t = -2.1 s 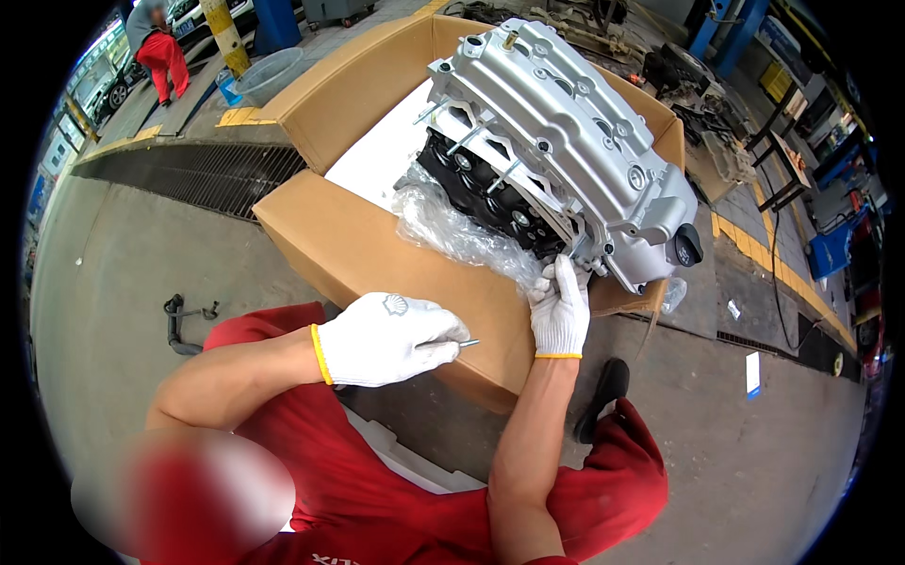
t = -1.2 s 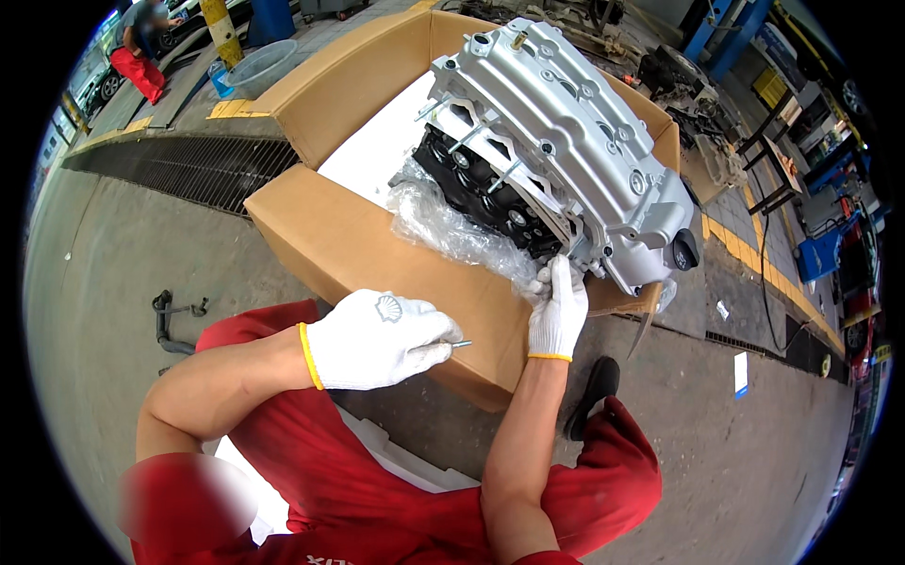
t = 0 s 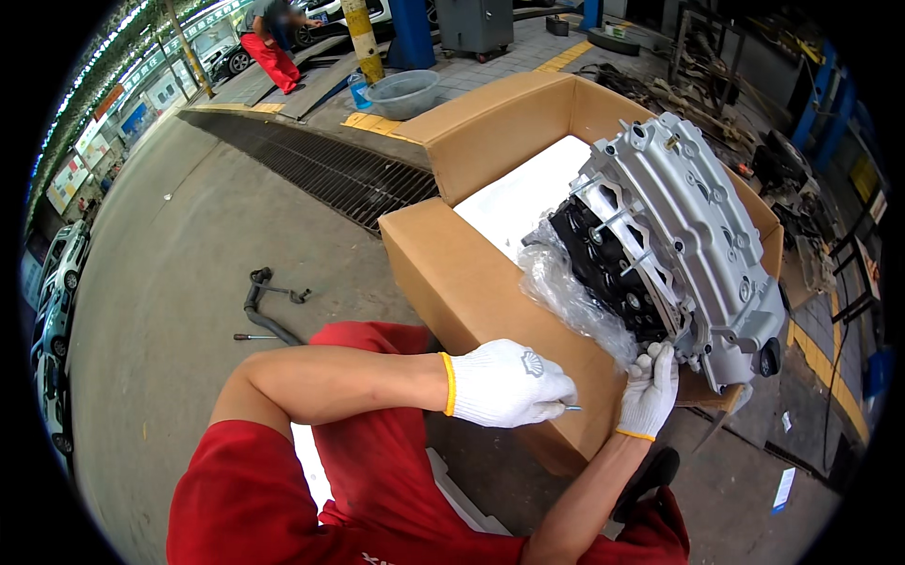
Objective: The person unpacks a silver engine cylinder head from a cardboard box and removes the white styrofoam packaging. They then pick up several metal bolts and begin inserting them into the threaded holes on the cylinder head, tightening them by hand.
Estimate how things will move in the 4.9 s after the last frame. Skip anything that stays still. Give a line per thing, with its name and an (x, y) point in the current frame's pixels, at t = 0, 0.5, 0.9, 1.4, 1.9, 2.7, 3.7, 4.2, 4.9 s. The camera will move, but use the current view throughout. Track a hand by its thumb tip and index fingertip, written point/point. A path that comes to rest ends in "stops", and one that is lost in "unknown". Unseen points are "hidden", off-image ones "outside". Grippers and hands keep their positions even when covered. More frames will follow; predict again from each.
right hand: (671, 350)/(667, 343) (671, 345)/(661, 353) (673, 346)/(659, 354) (672, 346)/(658, 352) (664, 346)/(655, 351) (664, 346)/(651, 347) (669, 347)/(663, 351) (670, 348)/(659, 351) (668, 350)/(651, 351)

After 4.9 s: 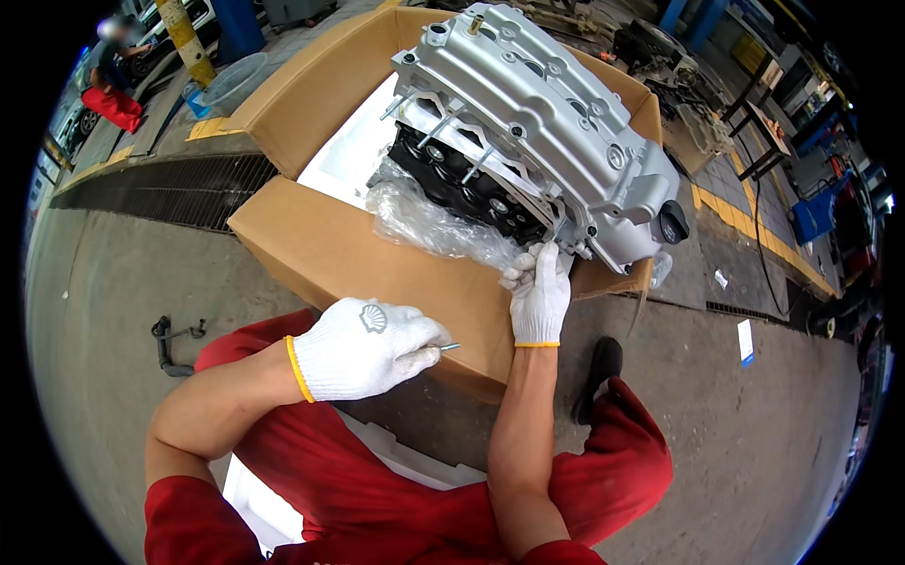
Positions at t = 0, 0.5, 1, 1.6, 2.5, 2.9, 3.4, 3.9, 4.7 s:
silver threaded stud bolt: (447, 347) (448, 343) (430, 340) (441, 344) (445, 352) (447, 354) (446, 353) hidden hidden
left hand: (435, 354)/(439, 341) (434, 355)/(439, 340) (408, 345)/(416, 335) (424, 353)/(428, 341) (432, 366)/(436, 345) (432, 365)/(437, 349) (435, 365)/(440, 343) (420, 326)/(447, 316) (468, 281)/(474, 281)
right hand: (555, 244)/(536, 251) (546, 242)/(539, 250) (535, 233)/(516, 245) (543, 242)/(528, 249) (547, 243)/(535, 249) (548, 242)/(536, 249) (547, 241)/(532, 247) (541, 238)/(539, 249) (570, 240)/(558, 249)

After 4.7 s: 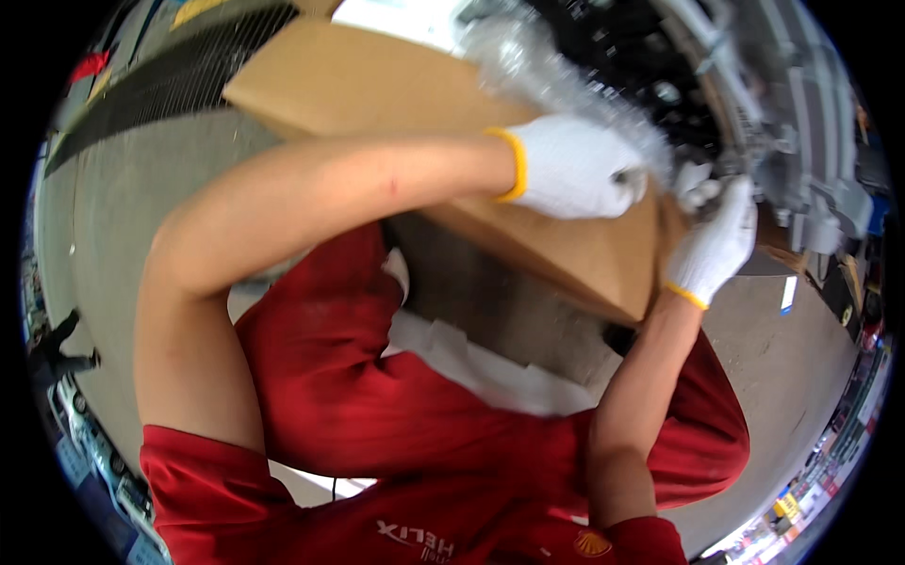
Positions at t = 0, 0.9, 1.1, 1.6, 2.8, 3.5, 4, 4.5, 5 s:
silver threaded stud bolt: hidden hidden hidden (708, 159) hidden (688, 175) (708, 181) (730, 128) (731, 125)
strip of white masking tape: (703, 42) (703, 42) (703, 42) (713, 61) (674, 11) (674, 16) (672, 15) (665, 12) (661, 9)
left hand: (625, 195)/(620, 189) (691, 186)/(690, 176) (722, 152)/(714, 150) (749, 148)/(714, 159) (723, 162)/(702, 151) (717, 153)/(688, 153) (712, 142)/(677, 152) (706, 137)/(672, 146) (699, 145)/(676, 144)
right hand: (744, 179)/(724, 180) (700, 183)/(700, 192) (713, 185)/(706, 194) (721, 182)/(711, 191) (707, 157)/(711, 169) (682, 168)/(690, 176) (691, 200)/(693, 204) (711, 145)/(710, 150) (710, 140)/(705, 149)

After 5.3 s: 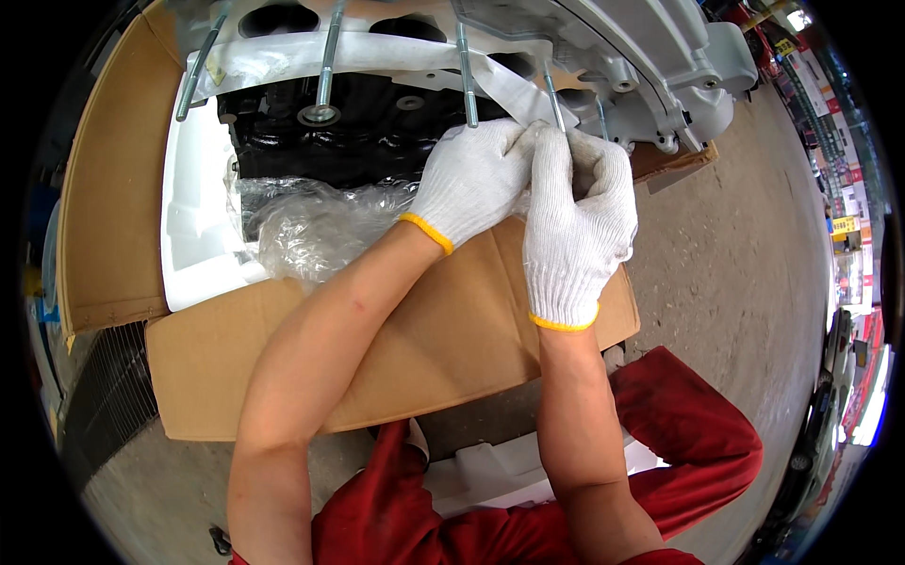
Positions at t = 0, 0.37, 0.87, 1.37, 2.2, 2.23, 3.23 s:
left hand: (538, 140)/(520, 158) (535, 154)/(522, 159) (544, 142)/(522, 162) (549, 150)/(520, 151) (544, 117)/(553, 126) (545, 118)/(553, 126) (545, 126)/(564, 130)
right hand: (546, 139)/(555, 150) (536, 139)/(547, 149) (567, 129)/(536, 159) (562, 135)/(541, 162) (557, 137)/(550, 157) (559, 136)/(552, 158) (558, 146)/(548, 163)

